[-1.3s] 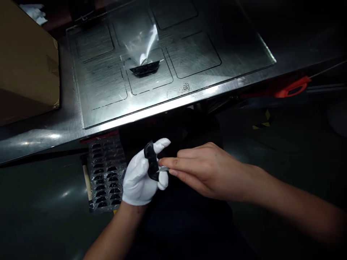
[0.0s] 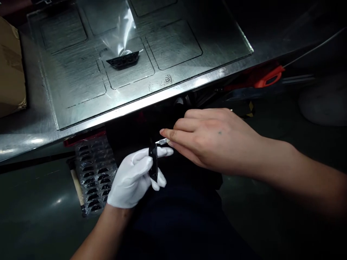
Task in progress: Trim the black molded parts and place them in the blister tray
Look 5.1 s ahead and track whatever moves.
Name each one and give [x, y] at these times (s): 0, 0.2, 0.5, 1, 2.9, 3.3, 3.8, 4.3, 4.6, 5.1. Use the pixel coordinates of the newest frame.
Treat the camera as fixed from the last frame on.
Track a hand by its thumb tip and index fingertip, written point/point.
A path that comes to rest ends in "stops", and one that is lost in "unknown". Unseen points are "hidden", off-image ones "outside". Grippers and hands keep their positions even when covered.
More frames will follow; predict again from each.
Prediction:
slim metal trimming knife: [164, 142] [164, 144] [164, 148] [161, 150] [220, 29] stops
orange air blow gun: [269, 77] [269, 77] [269, 77] [269, 77] outside [203, 145] [211, 140] [300, 108] [277, 73] [275, 73]
black molded part: [153, 160] [151, 160] [137, 152] [134, 150] [156, 134] [165, 134] [162, 134] [166, 130] [171, 137] [120, 135]
left hand: [154, 155]/[167, 150] [147, 154]/[161, 146] [134, 151]/[140, 137] [131, 149]/[135, 138] [164, 131]/[162, 128] [169, 129]/[169, 130] [172, 131]/[169, 131] [168, 127]/[167, 126] [172, 136]/[168, 129] [125, 140]/[121, 124]

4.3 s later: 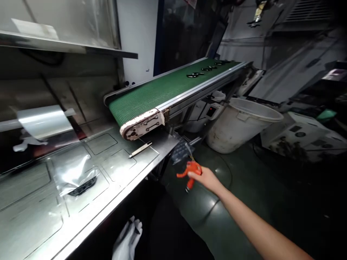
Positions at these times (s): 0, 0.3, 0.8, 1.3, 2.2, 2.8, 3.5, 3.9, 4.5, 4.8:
slim metal trimming knife: [140, 149] [140, 149] [140, 149] [140, 149] [140, 149] [140, 149] [140, 149] [135, 152] [66, 207] [118, 175]
orange air blow gun: [191, 170] [175, 156] stops
black molded part: [132, 227] [135, 236] outside [122, 189] [132, 188] [133, 179] [77, 202] [80, 197] stops
black molded part: [82, 187] [82, 187] [82, 187] [82, 187] [81, 180] [92, 196] [87, 206] [83, 213] stops
clear plastic film strip: [72, 166] [72, 166] [72, 166] [72, 166] [74, 166] [73, 179] [72, 175] stops
left hand: [133, 222]/[132, 220] [135, 234]/[132, 226] outside [84, 209]/[92, 195] [65, 177]/[75, 171] [88, 197]/[93, 196] [96, 222]/[97, 202] [50, 233]/[54, 217] [62, 222]/[64, 210] [62, 221]/[67, 212]
right hand: [189, 173]/[187, 172] [170, 159]/[171, 159] outside [127, 199]/[133, 207] [138, 198]/[142, 205] [140, 187]/[143, 191] [86, 195]/[95, 192] [135, 152]/[134, 151] [78, 203]/[70, 208] [127, 169]/[119, 172]

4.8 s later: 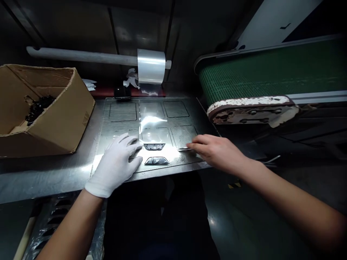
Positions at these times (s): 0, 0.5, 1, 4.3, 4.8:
slim metal trimming knife: [186, 149] [192, 134] [195, 134] stops
black molded part: [157, 161] [162, 161] [143, 213] hidden hidden
left hand: [142, 155]/[145, 151] [159, 164]/[166, 162] [141, 210]/[150, 208] outside unknown
right hand: [197, 149]/[187, 147] [203, 135]/[200, 129] [150, 217]/[148, 213] [132, 235]/[138, 231] [139, 230]/[137, 228]

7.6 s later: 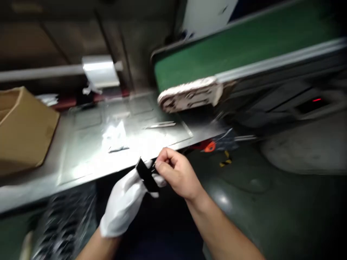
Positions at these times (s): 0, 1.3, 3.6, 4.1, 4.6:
slim metal trimming knife: [160, 126] [160, 126] [152, 133] [130, 205] [131, 208]
black molded part: [147, 176] [135, 206] [102, 214] [118, 214] [119, 216]
left hand: [140, 189]/[149, 173] [110, 204]/[133, 194] [101, 212]/[109, 196] [112, 217]/[126, 200] [114, 216]/[129, 201]
right hand: [157, 166]/[161, 169] [137, 212]/[134, 205] [151, 137]/[147, 134] [130, 210]/[124, 210] [133, 213]/[130, 212]

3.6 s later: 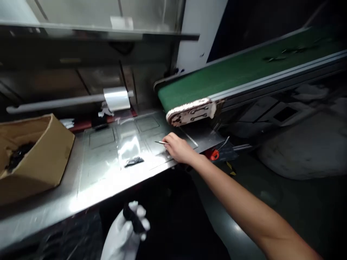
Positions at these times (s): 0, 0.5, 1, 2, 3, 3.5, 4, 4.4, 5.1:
slim metal trimming knife: [164, 143] [155, 212] [155, 216] [162, 212] [158, 204] [184, 175] [167, 188] [161, 209] [159, 212]
black molded part: [134, 219] [151, 216] [152, 219] [149, 219] [154, 225] [156, 225] [149, 217] [143, 207] [141, 211]
left hand: [135, 214]/[137, 202] [147, 218]/[155, 203] [148, 218]/[157, 204] [144, 217]/[154, 203] [156, 221]/[163, 212] [155, 219]/[161, 230] [146, 214]/[155, 206] [141, 207]/[143, 198] [144, 214]/[141, 202]
right hand: [167, 145]/[163, 143] [160, 212]/[153, 215] [162, 217]/[158, 219] [169, 215]/[156, 209] [165, 202]/[164, 204] [153, 205]/[167, 215] [169, 194]/[166, 192] [166, 210]/[164, 210] [162, 213]/[161, 209]

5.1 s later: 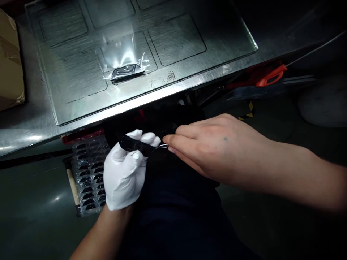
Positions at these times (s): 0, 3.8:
slim metal trimming knife: [165, 146] [245, 22]
orange air blow gun: [271, 77] [271, 87]
black molded part: [138, 145] [200, 145]
left hand: [141, 148]/[137, 134] [204, 135]/[199, 130]
right hand: [171, 150]/[168, 143] [280, 78]/[274, 78]

